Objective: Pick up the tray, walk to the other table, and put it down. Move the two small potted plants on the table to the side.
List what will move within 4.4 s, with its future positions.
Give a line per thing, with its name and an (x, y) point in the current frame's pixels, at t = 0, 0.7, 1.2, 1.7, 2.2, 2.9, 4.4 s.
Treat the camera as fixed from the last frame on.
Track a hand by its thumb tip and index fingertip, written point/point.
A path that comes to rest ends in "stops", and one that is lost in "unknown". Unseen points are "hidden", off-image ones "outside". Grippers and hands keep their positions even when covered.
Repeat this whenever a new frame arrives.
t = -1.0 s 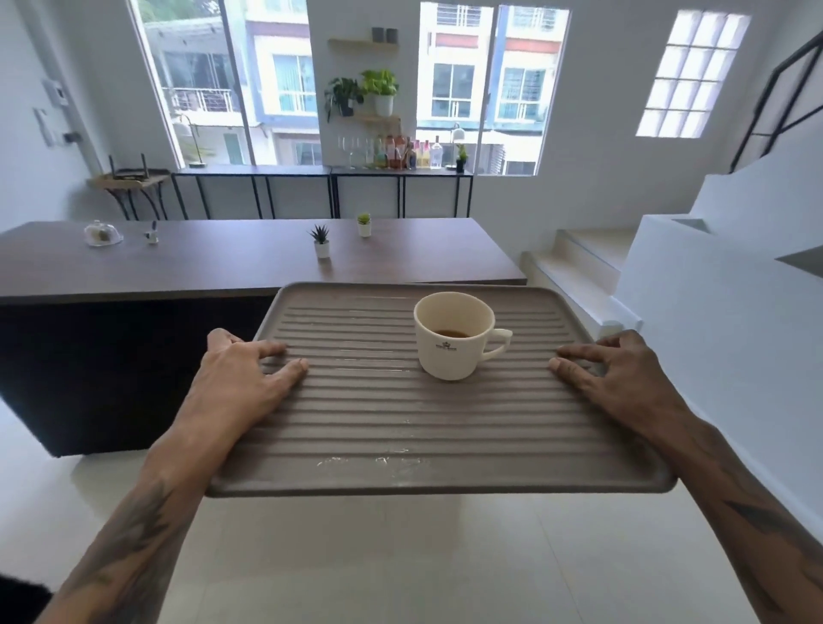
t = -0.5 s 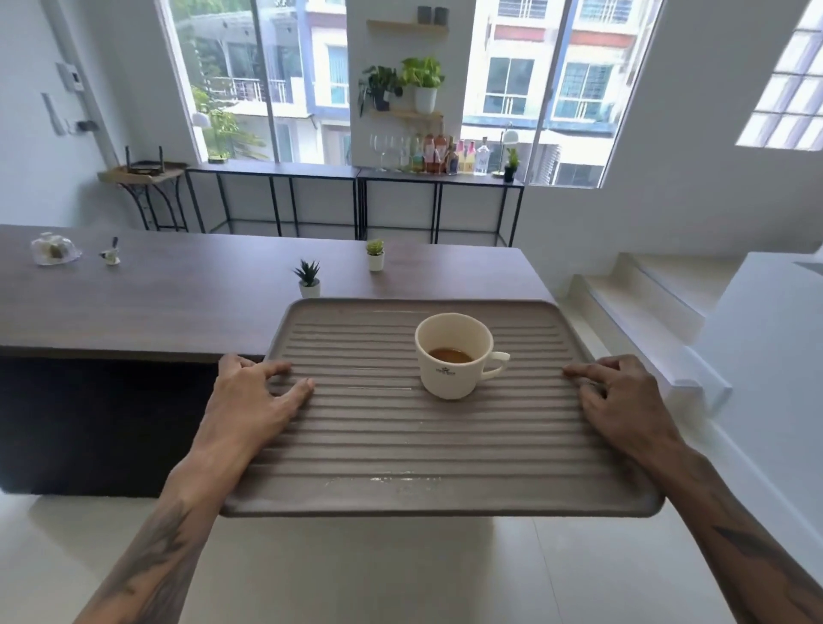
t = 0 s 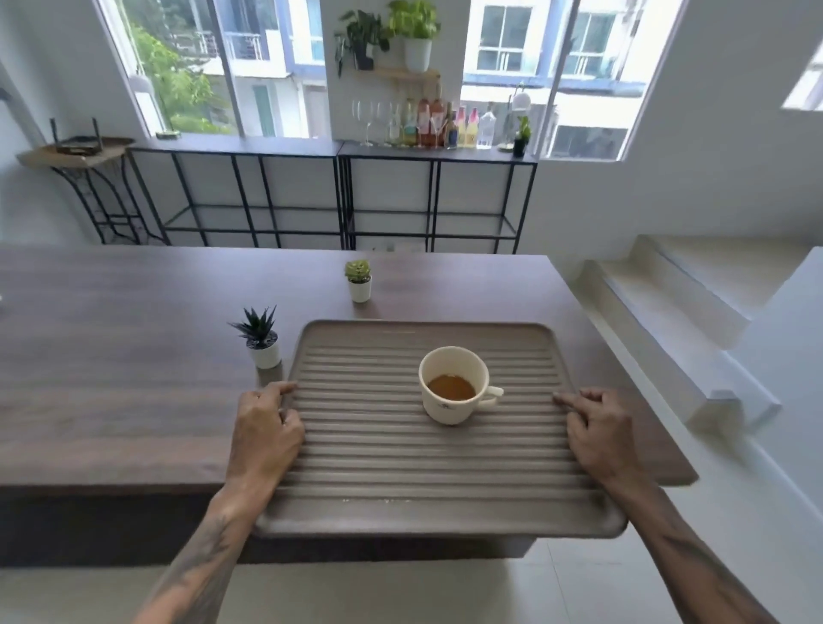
gray ribbed tray: (433, 418) (410, 363) stops
cream cup of coffee: (453, 385) (423, 339) (420, 330) stops
dark spiky plant in white pot: (261, 342) (261, 342) (261, 342) (259, 334) (316, 242) (563, 282) (560, 312)
light green rosette succulent in white pot: (359, 280) (359, 280) (359, 280) (359, 277) (415, 228) (606, 332) (587, 364)
left hand: (287, 415)/(295, 386) (297, 363)/(298, 343) (261, 350)/(231, 338) (283, 342)/(260, 336) (342, 255)/(329, 241) (572, 307)/(565, 290) (360, 351)/(339, 338)
right hand: (575, 414)/(559, 395) (517, 358)/(504, 345) (414, 269)/(413, 254) (348, 296)/(360, 284) (412, 241)/(421, 222) (587, 346)/(604, 331) (464, 350)/(472, 330)

